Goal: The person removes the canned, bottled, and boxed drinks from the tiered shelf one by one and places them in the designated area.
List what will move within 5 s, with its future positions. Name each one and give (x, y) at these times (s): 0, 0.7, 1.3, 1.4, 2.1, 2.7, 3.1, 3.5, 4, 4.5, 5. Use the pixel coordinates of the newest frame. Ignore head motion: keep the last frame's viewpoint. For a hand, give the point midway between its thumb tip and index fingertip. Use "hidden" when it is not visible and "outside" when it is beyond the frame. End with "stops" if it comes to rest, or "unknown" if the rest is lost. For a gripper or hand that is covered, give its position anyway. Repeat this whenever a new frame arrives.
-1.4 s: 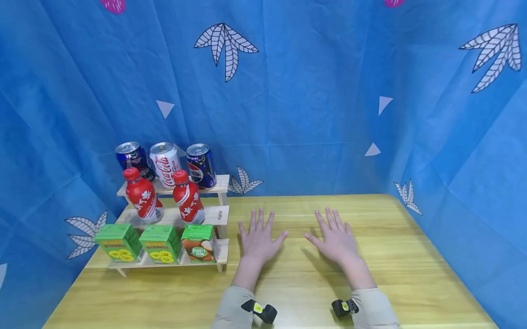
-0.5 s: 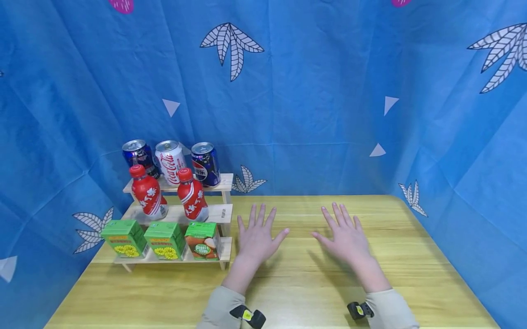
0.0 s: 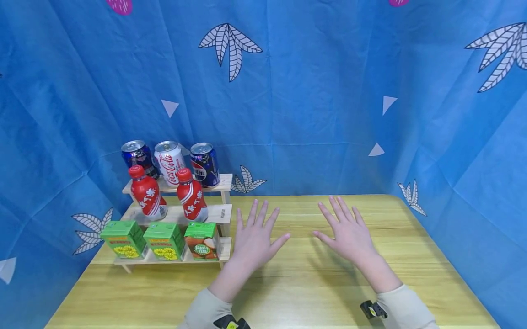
left hand: (286, 219) (263, 225) (218, 225) (209, 225) (147, 232) (131, 248) (127, 261) (126, 269) (124, 269) (129, 267) (130, 267)
right hand: (318, 217) (308, 209) (287, 199) (282, 197) unknown

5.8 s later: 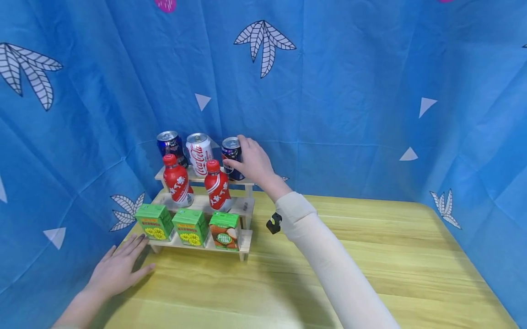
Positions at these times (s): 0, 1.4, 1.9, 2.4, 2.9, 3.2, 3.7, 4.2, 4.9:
dark blue Pepsi can: (233, 158) (281, 159) (306, 163) (326, 176) (340, 187) (348, 196) (361, 206) (375, 213) (384, 214)
right hand: (233, 149) (279, 149) (303, 154) (322, 166) (336, 177) (345, 185) (360, 195) (374, 202) (385, 205)

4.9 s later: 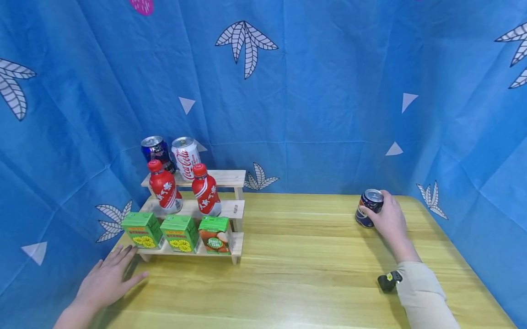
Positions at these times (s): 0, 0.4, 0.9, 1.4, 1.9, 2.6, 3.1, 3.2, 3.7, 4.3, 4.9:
right hand: (372, 199) (373, 199) (371, 191) (359, 183) (330, 175) (291, 170) (265, 165) (259, 164) (240, 160) (222, 155) (205, 150)

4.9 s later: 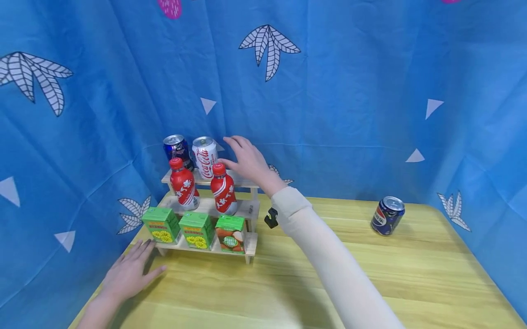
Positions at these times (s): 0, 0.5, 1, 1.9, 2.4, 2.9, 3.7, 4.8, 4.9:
white Coca-Cola can: (206, 157) (206, 157) (206, 158) (207, 158) (213, 156) (223, 157) (245, 159) (282, 177) (284, 179)
right hand: (224, 150) (214, 148) (207, 148) (207, 149) (214, 148) (225, 149) (245, 151) (282, 168) (284, 170)

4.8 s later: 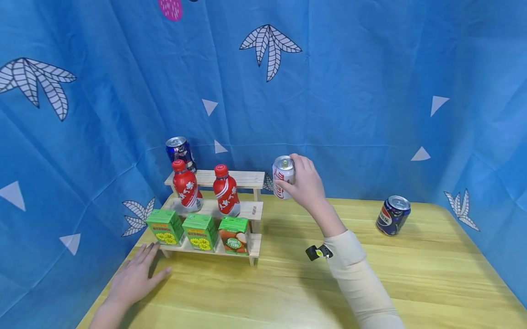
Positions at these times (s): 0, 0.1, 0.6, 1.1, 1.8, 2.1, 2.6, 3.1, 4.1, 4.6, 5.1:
white Coca-Cola can: (284, 177) (286, 179) (300, 187) (317, 195) (335, 204) (341, 207) (348, 211) (351, 211) stops
right hand: (284, 169) (286, 171) (301, 179) (318, 186) (336, 195) (342, 198) (349, 201) (353, 201) (352, 194) (337, 184) (309, 176)

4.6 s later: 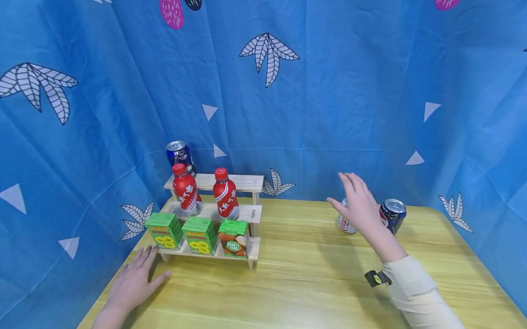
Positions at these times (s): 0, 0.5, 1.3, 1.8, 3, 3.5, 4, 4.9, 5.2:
right hand: (334, 187) (307, 179) (239, 166) (201, 161) (171, 142) (174, 147) (175, 154) (182, 151) (184, 149)

